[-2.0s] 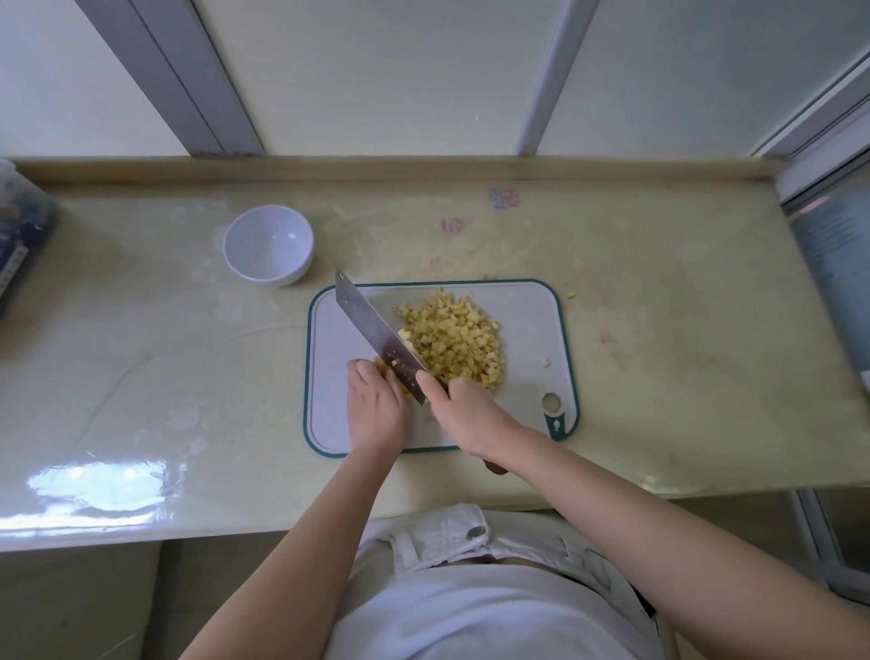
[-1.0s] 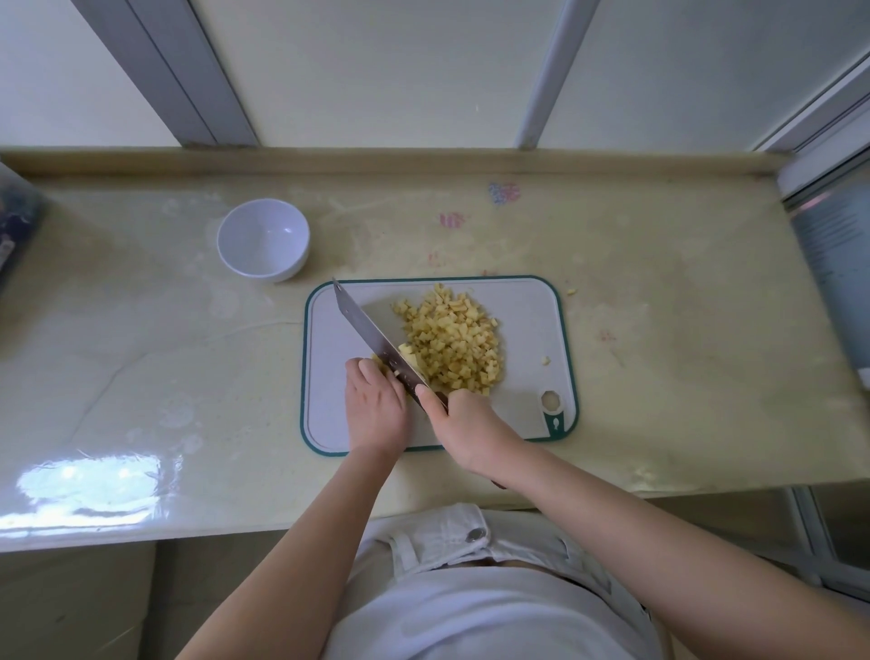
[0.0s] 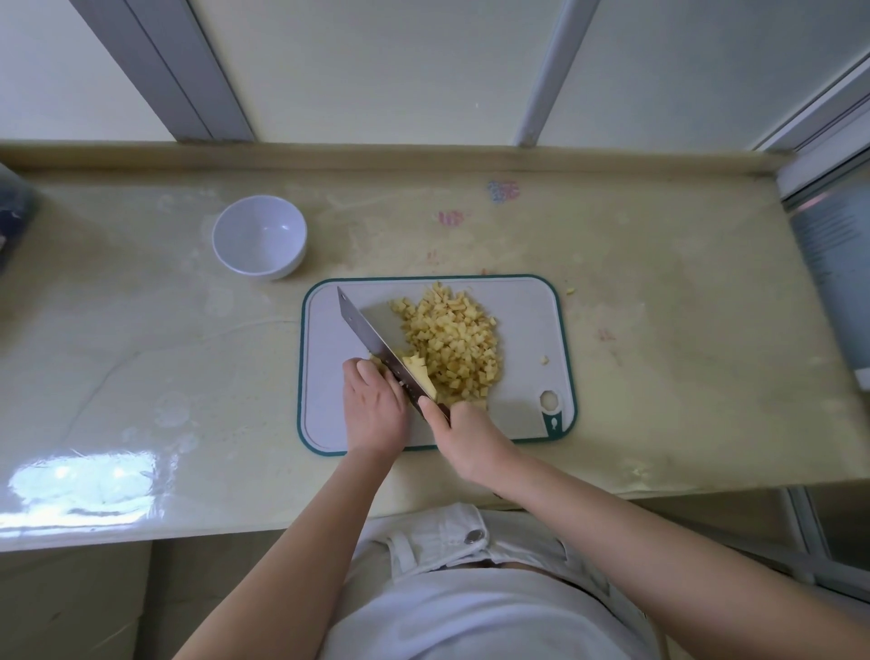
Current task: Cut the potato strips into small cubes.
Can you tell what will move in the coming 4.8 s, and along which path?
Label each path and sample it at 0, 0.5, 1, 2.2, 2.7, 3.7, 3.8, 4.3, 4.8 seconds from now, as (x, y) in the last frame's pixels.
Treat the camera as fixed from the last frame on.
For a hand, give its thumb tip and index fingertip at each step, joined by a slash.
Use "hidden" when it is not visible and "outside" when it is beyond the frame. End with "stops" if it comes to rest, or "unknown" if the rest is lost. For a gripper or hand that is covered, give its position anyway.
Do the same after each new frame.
right hand: (420, 396)/(446, 446) (422, 390)/(448, 438) (420, 387)/(453, 428) (425, 393)/(456, 444) (412, 380)/(443, 432) (406, 379)/(437, 430) (406, 377)/(439, 426) (425, 401)/(456, 451) (412, 399)/(439, 447)

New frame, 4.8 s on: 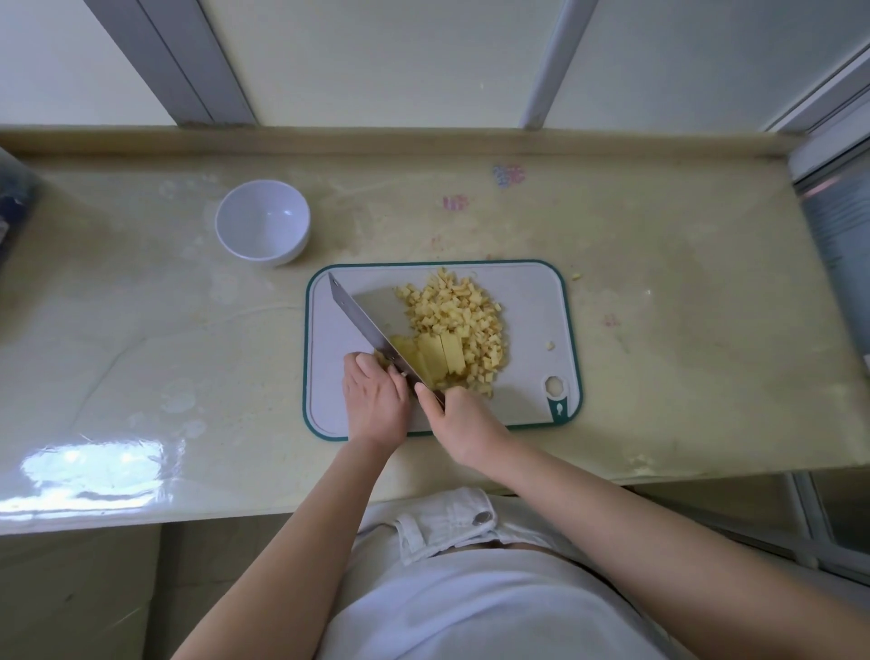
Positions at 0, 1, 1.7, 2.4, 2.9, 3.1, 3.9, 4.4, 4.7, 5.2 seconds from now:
right hand: (419, 385)/(446, 432) (432, 374)/(465, 415) (421, 388)/(456, 433) (431, 382)/(462, 427) (422, 387)/(456, 436) (415, 384)/(449, 433) (418, 369)/(451, 421) (413, 361)/(450, 407) (408, 357)/(441, 401) (408, 368)/(439, 413)

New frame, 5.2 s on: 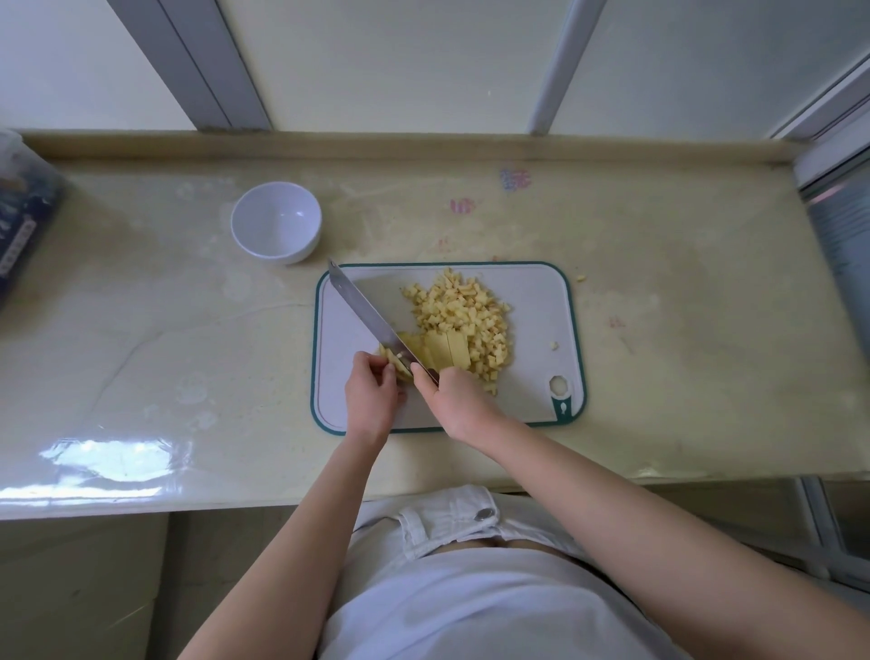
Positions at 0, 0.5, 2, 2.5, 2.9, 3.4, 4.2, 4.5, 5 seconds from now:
kitchen knife with brown handle: (391, 340) (415, 308) (472, 296) (469, 301) (463, 302) (460, 305) (466, 302) stops
bunch of potato slices and strips: (421, 352) (410, 359) (403, 347) (404, 343) (400, 341) (392, 342) (368, 354) (367, 355) (393, 367)
left hand: (384, 365)/(385, 366) (386, 355)/(377, 355) (422, 350)/(382, 334) (401, 358)/(390, 328) (418, 348)/(398, 317) (421, 349)/(413, 320) (424, 370)/(433, 345) (414, 356)/(429, 337) (414, 326)/(410, 326)
right hand: (414, 364)/(443, 408) (440, 343)/(459, 387) (483, 336)/(491, 382) (479, 342)/(493, 387) (474, 342)/(484, 388) (472, 344)/(482, 390) (477, 342)/(489, 388) stops

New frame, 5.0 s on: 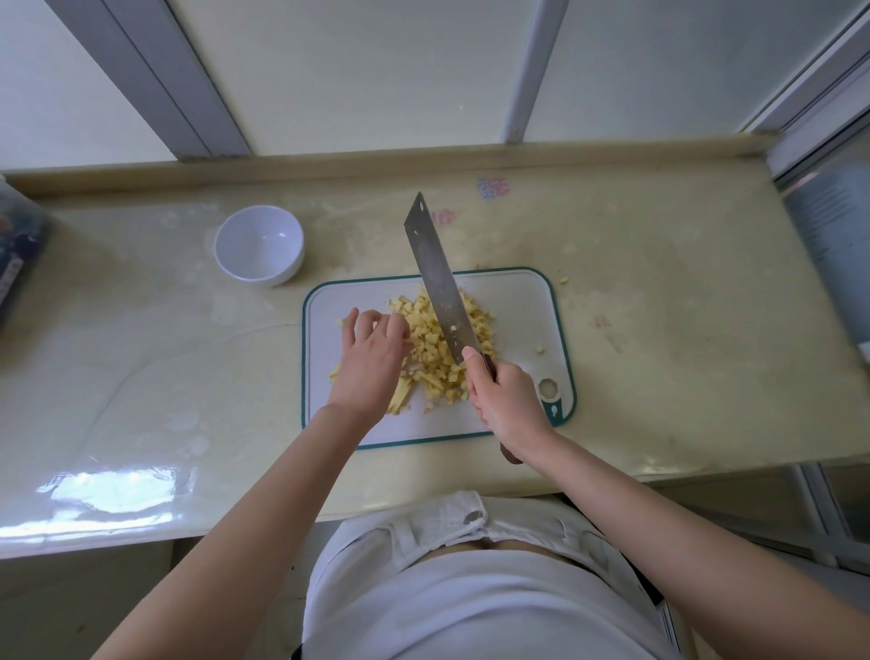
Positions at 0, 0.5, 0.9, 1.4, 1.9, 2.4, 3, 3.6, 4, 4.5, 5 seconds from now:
kitchen knife with brown handle: (450, 310) (449, 312) (452, 312) (444, 316) (439, 321) (417, 343) (409, 342) (402, 346) (401, 348) (392, 341) (399, 371)
bunch of potato slices and strips: (381, 381) (356, 371) (357, 370) (383, 364) (380, 369) (370, 368) (383, 365) (380, 366) (381, 366) (358, 381) (358, 381)
left hand: (399, 339)/(396, 339) (412, 381)/(428, 360) (425, 362)/(421, 353) (415, 374)/(383, 330) (401, 404)/(376, 322) (393, 387)/(343, 332) (397, 408)/(373, 347) (397, 407)/(372, 359) (398, 405)/(373, 360) (297, 311)/(302, 286) (401, 349)/(410, 331)
right hand: (462, 349)/(475, 393) (461, 350)/(476, 396) (463, 350)/(478, 396) (457, 354)/(471, 397) (450, 359)/(468, 401) (432, 376)/(451, 423) (427, 372)/(450, 419) (416, 375)/(433, 426) (416, 379)/(438, 423) (412, 385)/(445, 409) (419, 398)/(450, 387)

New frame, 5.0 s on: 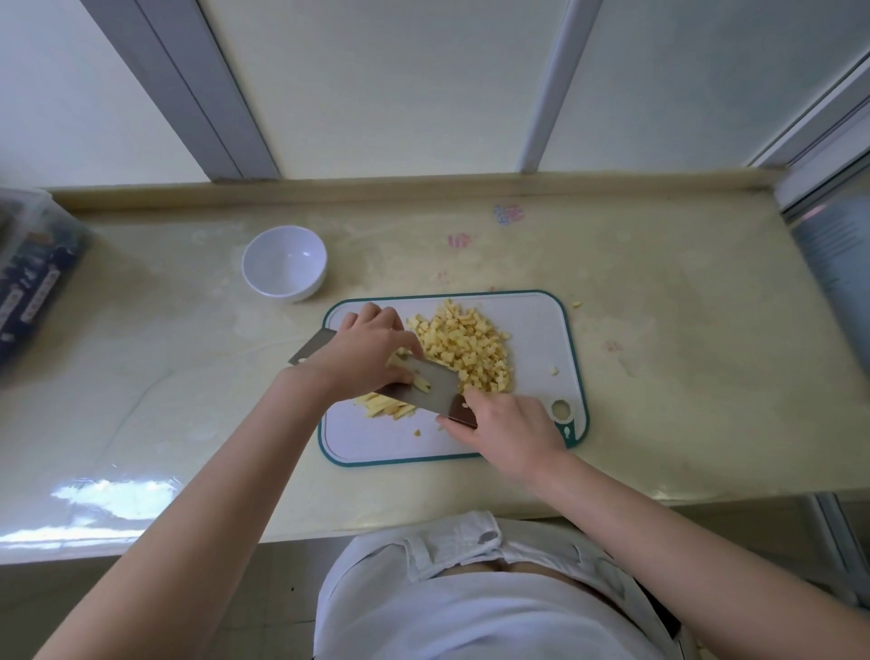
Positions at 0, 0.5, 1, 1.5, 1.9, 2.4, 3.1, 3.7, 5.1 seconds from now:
kitchen knife with brown handle: (417, 388) (429, 396) (427, 386) (436, 340) (430, 339) (422, 354) (416, 365) stops
bunch of potato slices and strips: (387, 401) (387, 401) (387, 401) (387, 401) (406, 384) (405, 379) (404, 380) (406, 379) (401, 388)
left hand: (420, 367)/(428, 350) (436, 371)/(431, 362) (431, 349)/(431, 344) (389, 316)/(393, 312) (394, 367)/(396, 363) (396, 373)/(390, 351) (398, 375)/(393, 366) (397, 382)/(394, 371) (391, 380)/(390, 376)
right hand: (436, 415)/(467, 406) (445, 419)/(474, 405) (445, 412)/(474, 401) (453, 378)/(480, 415) (450, 380)/(475, 421) (442, 387)/(458, 431) (438, 395)/(464, 440) (431, 394)/(453, 438) (436, 400)/(462, 444)

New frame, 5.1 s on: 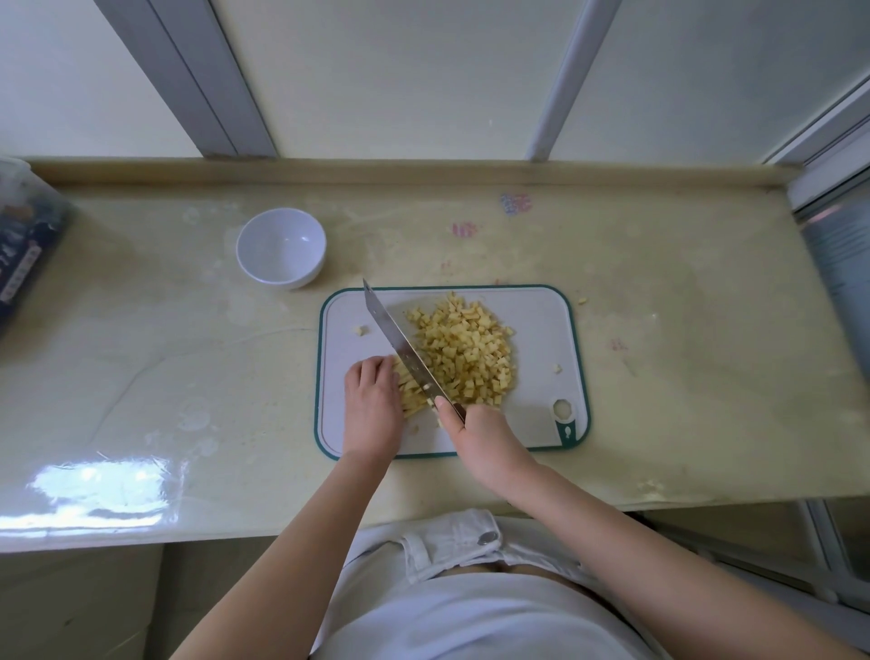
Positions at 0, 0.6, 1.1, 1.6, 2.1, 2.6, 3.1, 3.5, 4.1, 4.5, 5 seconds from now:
kitchen knife with brown handle: (416, 365) (407, 359) (413, 344) (418, 366) (417, 375) (410, 372) (406, 374) (413, 369) (413, 366) (407, 381) (401, 384)
left hand: (390, 374)/(389, 369) (393, 375)/(393, 367) (400, 374)/(378, 346) (383, 378)/(374, 360) (383, 381)/(378, 365) (382, 380)/(383, 369) (383, 378)/(386, 368) (385, 376)/(382, 358) (376, 382)/(364, 364) (381, 375)/(372, 377) (377, 380)/(374, 387)
right hand: (437, 397)/(463, 444) (423, 388)/(447, 432) (433, 375)/(454, 418) (443, 398)/(468, 442) (440, 407)/(466, 451) (433, 401)/(461, 450) (426, 406)/(452, 451) (437, 396)/(456, 440) (437, 398)/(463, 443) (431, 411)/(460, 457) (422, 417)/(451, 461)

